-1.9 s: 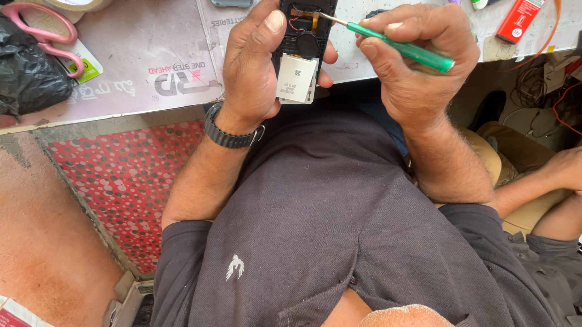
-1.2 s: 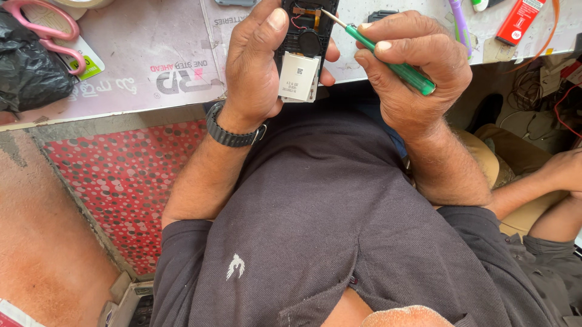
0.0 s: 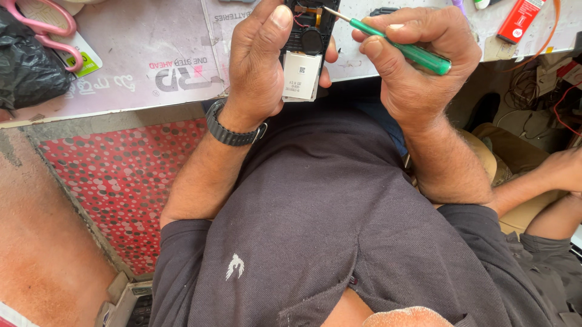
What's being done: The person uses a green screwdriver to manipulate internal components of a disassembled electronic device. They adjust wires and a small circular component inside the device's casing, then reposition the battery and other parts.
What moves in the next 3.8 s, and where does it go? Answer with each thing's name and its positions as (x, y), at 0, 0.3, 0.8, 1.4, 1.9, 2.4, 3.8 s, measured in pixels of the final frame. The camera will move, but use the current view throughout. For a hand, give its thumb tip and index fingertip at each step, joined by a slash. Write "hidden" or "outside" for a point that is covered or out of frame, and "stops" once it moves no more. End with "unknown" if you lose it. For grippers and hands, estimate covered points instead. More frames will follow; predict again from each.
green screwdriver: (388, 39) (389, 41) (382, 52) (380, 56) (395, 36) (383, 59) (381, 60)
opened black phone casing with battery: (306, 45) (305, 49) (305, 48) (305, 49) (307, 47) (301, 42) (303, 33)
left hand: (277, 14)/(314, 8) (276, 17)/(315, 5) (274, 18)/outside (280, 18)/(315, 9) (284, 18)/outside (276, 16)/outside (289, 33)/outside
right hand: (368, 41)/(399, 30) (374, 42)/(404, 31) (361, 49)/(390, 47) (353, 51)/(381, 53) (370, 37)/(398, 34) (361, 53)/(391, 46) (357, 63)/(388, 46)

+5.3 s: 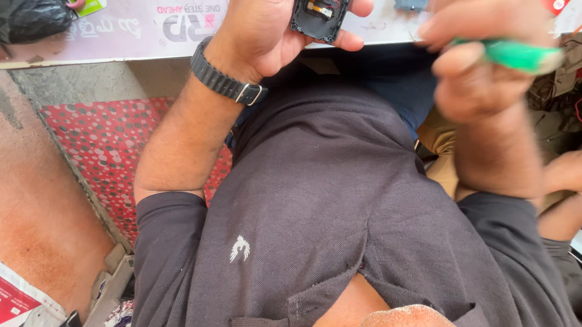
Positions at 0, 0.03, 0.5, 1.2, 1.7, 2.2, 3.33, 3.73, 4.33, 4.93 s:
green screwdriver: (491, 51) (474, 57) (468, 75) (414, 72) (494, 31) (469, 69) (462, 81) (437, 81) (415, 84) (387, 89)
opened black phone casing with battery: (322, 7) (322, 7) (314, 8) (357, 51) outside (495, 1) (410, 36) (386, 37) (371, 29) (319, 9)
left hand: outside outside outside outside/(365, 50) outside outside outside/(409, 2) outside/(390, 13) (353, 9)/(374, 40) outside/(330, 6)
right hand: (443, 37)/(438, 28) (427, 42)/(426, 33) (416, 43)/(426, 31) (395, 65)/(360, 52) (462, 60)/(431, 15) (518, 51)/(462, 36) (404, 74)/(427, 23) (404, 58)/(399, 31) unknown

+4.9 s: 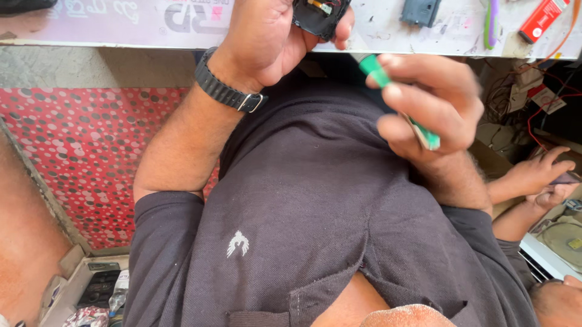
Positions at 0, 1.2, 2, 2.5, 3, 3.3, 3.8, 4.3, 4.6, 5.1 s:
green screwdriver: (395, 96) (357, 49) (343, 54) (348, 56) (347, 55) (348, 53) (356, 54) (369, 50) (370, 49) (381, 47)
opened black phone casing with battery: (323, 9) outside outside outside outside outside outside outside (316, 2) (319, 4)
left hand: outside/(334, 8) outside outside outside outside outside outside outside outside outside
right hand: (382, 134)/(391, 88) (354, 55)/(368, 47) (341, 62)/(353, 55) (346, 66)/(358, 57) (346, 66)/(356, 54) (347, 66)/(356, 54) (356, 65)/(366, 55) (364, 60)/(379, 51) (367, 58)/(380, 48) (380, 58)/(389, 49)

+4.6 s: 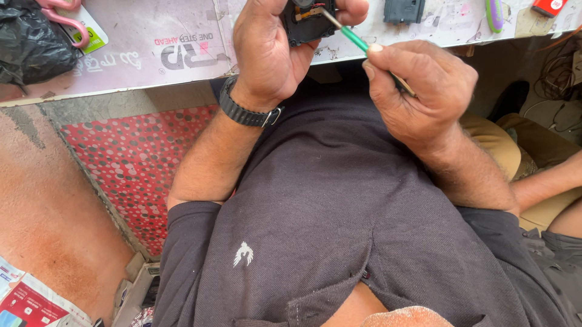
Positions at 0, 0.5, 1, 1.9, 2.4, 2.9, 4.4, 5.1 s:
green screwdriver: (368, 51) (380, 47) (384, 46) (402, 17) (403, 30) (394, 22) (400, 18) (398, 23)
opened black phone casing with battery: (307, 13) (310, 15) (314, 15) (328, 20) (329, 19) (331, 19) (336, 22) (338, 20)
left hand: outside outside/(333, 1) outside/(334, 1) outside outside outside outside outside
right hand: (367, 60)/(378, 49) (382, 58)/(388, 48) (387, 54)/(392, 51) (419, 26)/(412, 20) (415, 34)/(412, 27) (406, 35)/(406, 21) (407, 24)/(404, 16) (407, 27)/(402, 15)

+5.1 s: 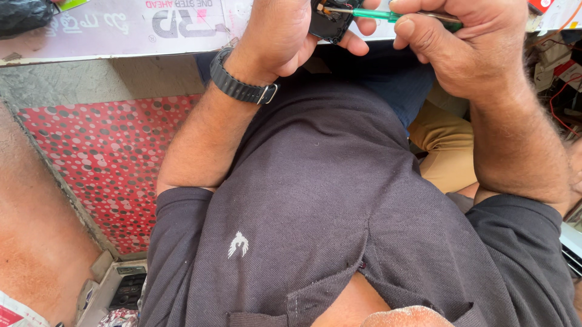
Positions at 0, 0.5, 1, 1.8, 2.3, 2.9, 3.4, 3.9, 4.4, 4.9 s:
green screwdriver: (395, 17) (395, 20) (401, 12) (398, 1) outside outside (410, 35) (400, 19) (402, 20) (405, 22)
opened black phone casing with battery: (333, 11) (332, 12) (328, 2) (333, 4) (332, 5) outside outside outside stops
right hand: (403, 21)/(398, 9) (408, 27)/(404, 13) (365, 21)/(379, 15) (363, 4)/(364, 5) unknown

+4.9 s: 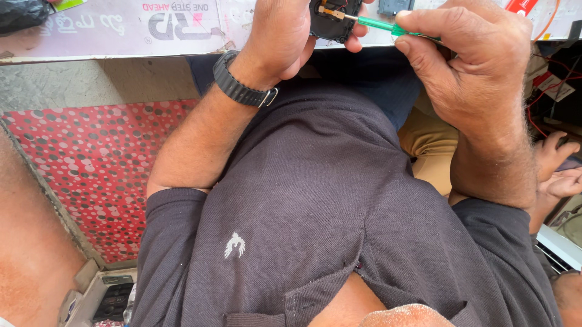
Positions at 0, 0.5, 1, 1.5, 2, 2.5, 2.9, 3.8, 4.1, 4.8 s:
green screwdriver: (398, 30) (396, 28) (383, 35) (383, 42) (375, 57) (371, 56) (369, 56) (373, 56) (380, 60) (373, 60)
opened black phone casing with battery: (334, 11) (333, 14) (331, 13) (333, 18) (333, 21) (331, 23) (329, 22) (336, 24) (334, 25) (326, 22)
left hand: outside outside outside outside outside/(350, 17) outside/(349, 9) outside/(350, 7) outside/(354, 7) outside/(355, 2) outside/(344, 2)
right hand: (400, 37)/(408, 22) (400, 39)/(402, 20) (388, 43)/(396, 29) (388, 46)/(391, 33) (375, 66)/(387, 52) (370, 63)/(381, 54) (368, 64)/(379, 55) (379, 66)/(391, 58) (381, 67)/(396, 59) (370, 70)/(388, 59)

